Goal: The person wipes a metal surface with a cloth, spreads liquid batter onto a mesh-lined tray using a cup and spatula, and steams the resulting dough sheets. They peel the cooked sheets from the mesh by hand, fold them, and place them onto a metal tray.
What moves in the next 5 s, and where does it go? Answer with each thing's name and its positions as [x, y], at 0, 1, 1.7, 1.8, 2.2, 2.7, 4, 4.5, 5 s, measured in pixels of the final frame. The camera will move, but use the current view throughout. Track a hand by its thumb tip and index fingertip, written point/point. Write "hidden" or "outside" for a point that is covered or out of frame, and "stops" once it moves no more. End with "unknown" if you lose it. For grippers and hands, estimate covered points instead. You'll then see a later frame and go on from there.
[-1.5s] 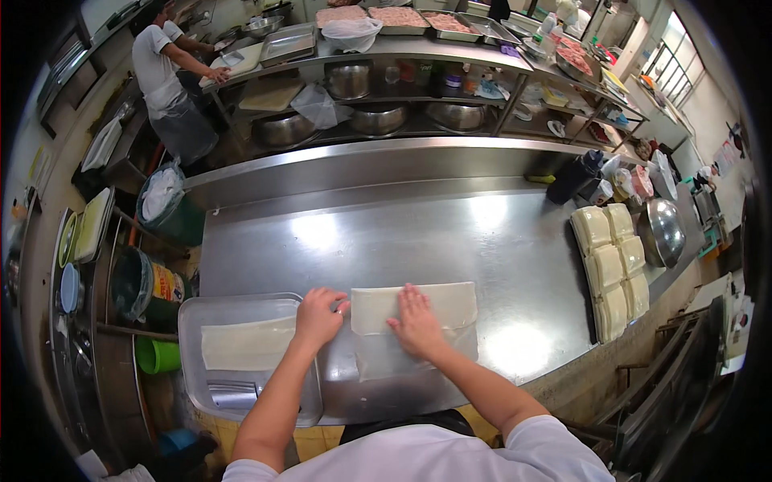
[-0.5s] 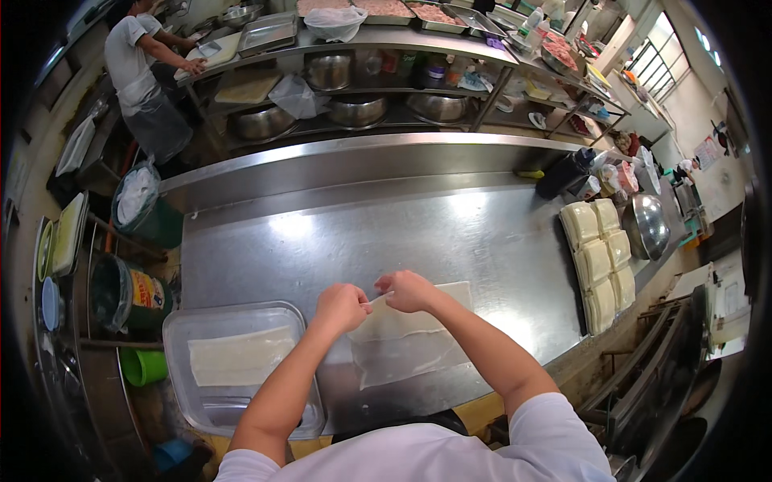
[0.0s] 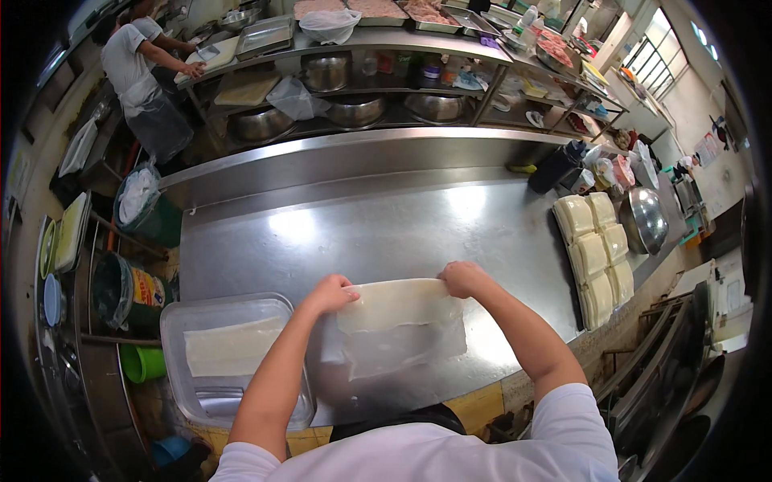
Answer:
white steamed dough sheet: [401, 316] [406, 353] [408, 356] [408, 357] [407, 358] [428, 359] [252, 372] [236, 347] [240, 347]
left hand: [356, 294]/[351, 293] [345, 383]/[347, 373] [341, 356]/[335, 346] [347, 357]/[340, 347] [357, 355]/[349, 354] [390, 348]/[379, 350] [200, 360]/[201, 360] [183, 334]/[185, 335] [191, 335]/[193, 333]
right hand: [454, 289]/[444, 286] [472, 360]/[465, 354] [354, 342]/[354, 335] [357, 345]/[357, 338] [393, 356]/[394, 346] [455, 376]/[456, 366] [300, 360]/[294, 357] [280, 333]/[276, 328] [282, 337]/[282, 329]

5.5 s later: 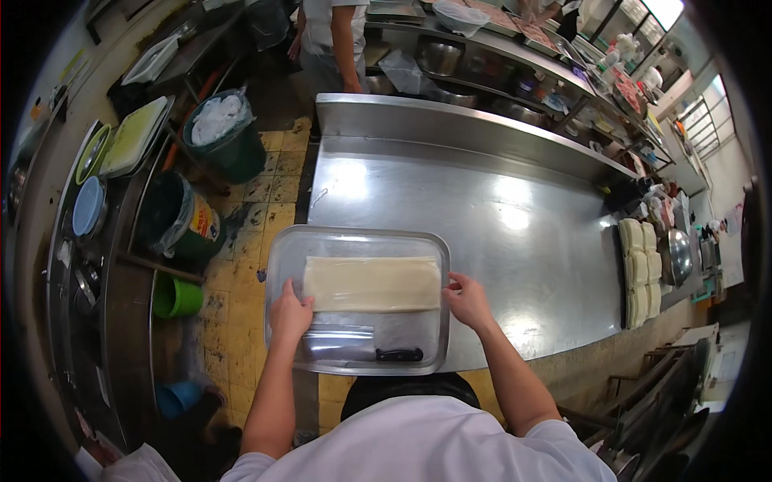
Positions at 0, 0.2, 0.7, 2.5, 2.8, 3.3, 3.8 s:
left hand: [311, 298]/[291, 281] [333, 294]/[317, 277] [499, 375]/[499, 357] [614, 471]/[617, 472] stops
right hand: [447, 291]/[452, 274] [447, 310]/[452, 294] [513, 377]/[515, 362] outside outside outside outside

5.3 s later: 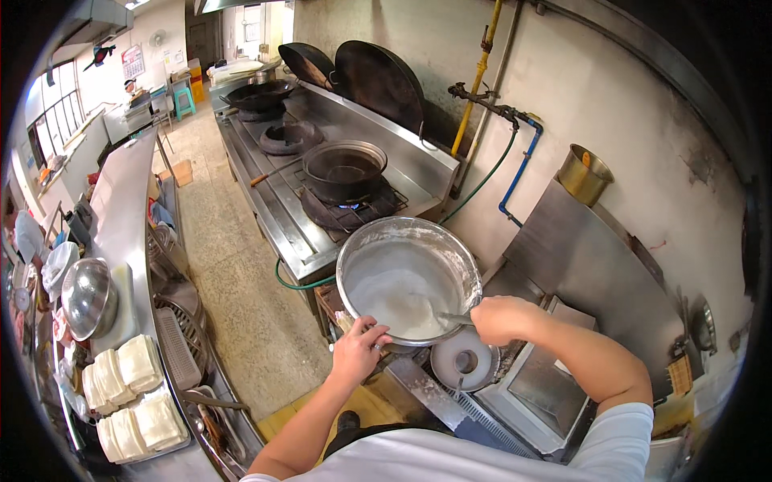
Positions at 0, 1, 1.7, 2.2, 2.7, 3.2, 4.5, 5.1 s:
long metal ladle with wooden handle: [450, 317] [417, 312] [422, 309] [443, 323] [424, 320] [445, 297] [448, 306] [425, 319]
right hand: [489, 332]/[489, 333] [453, 351]/[455, 347] [457, 350]/[458, 343] [476, 328]/[480, 328] [456, 348]/[455, 357] [472, 368]/[477, 351] [480, 335]/[480, 324] [453, 342]/[455, 355]

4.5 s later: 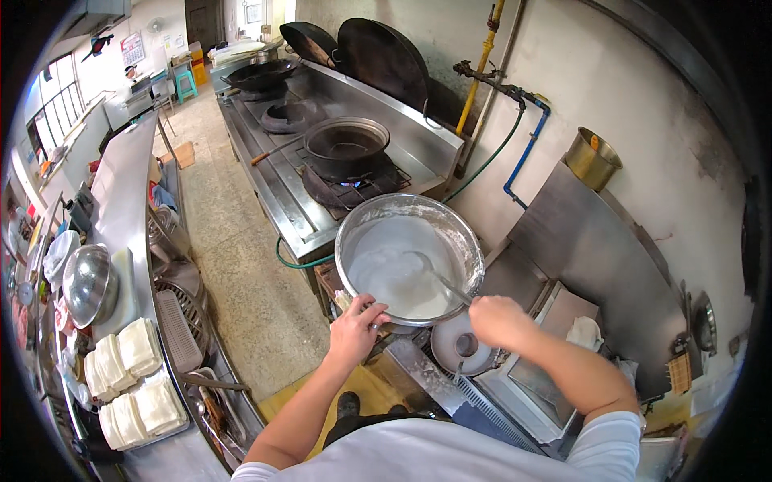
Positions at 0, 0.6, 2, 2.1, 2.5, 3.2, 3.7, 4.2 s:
long metal ladle with wooden handle: [449, 287] [425, 299] [455, 307] [457, 315] stops
left hand: [385, 319]/[385, 310] [385, 319]/[385, 310] [431, 356]/[439, 351] [460, 373]/[466, 365] [529, 401]/[534, 389] [522, 411]/[524, 400] [507, 447]/[514, 436] [524, 473]/[532, 462]
right hand: [482, 318]/[482, 306] [454, 324]/[455, 338] [465, 339]/[485, 313] [479, 362]/[496, 339] [550, 396]/[558, 385] [577, 350]/[581, 348] [542, 435]/[549, 425] [576, 464]/[580, 459]

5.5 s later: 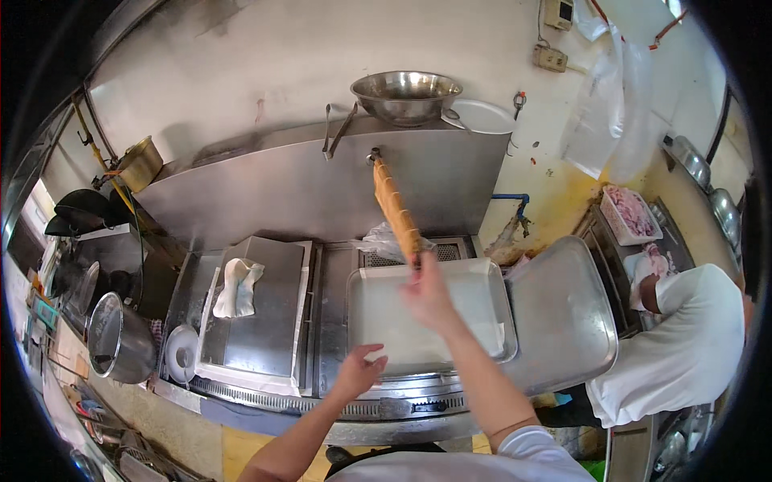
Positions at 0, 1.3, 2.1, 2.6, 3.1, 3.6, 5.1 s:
swivel faucet draped with bamboo mat: [396, 210] [377, 215] stops
left hand: [385, 363]/[382, 351] [388, 295]/[377, 287] [374, 340]/[374, 331] [375, 291]/[393, 288] [386, 298]/[373, 284] [375, 287]/[379, 291] [390, 284]/[393, 285]
right hand: [406, 284]/[413, 257] [398, 274]/[381, 280] [383, 304]/[385, 309] [386, 306]/[381, 295] [378, 282]/[372, 287] [371, 283]/[369, 283] [403, 317]/[400, 314]

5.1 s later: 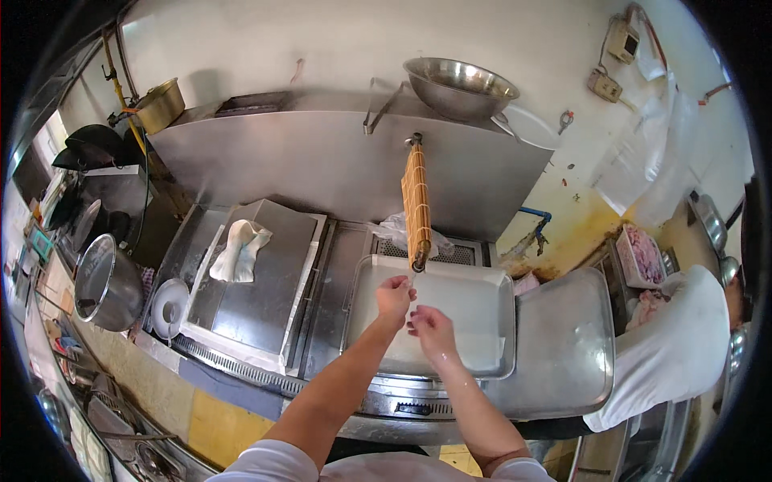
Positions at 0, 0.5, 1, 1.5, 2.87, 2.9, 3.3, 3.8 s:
swivel faucet draped with bamboo mat: [416, 205] [416, 205] [416, 199] [449, 194] [455, 180] stops
left hand: [405, 277]/[406, 278] [415, 283]/[420, 283] [416, 297]/[422, 293] [391, 333]/[393, 329] [242, 387]/[244, 382] [239, 384]/[241, 379] [198, 373]/[195, 361] [191, 364]/[191, 358]
right hand: [413, 315]/[410, 311] [419, 271]/[424, 275] [420, 211]/[431, 214] [481, 204]/[488, 201] [254, 377]/[258, 371] [237, 382]/[239, 374] [233, 285]/[241, 283] [253, 246]/[265, 247]

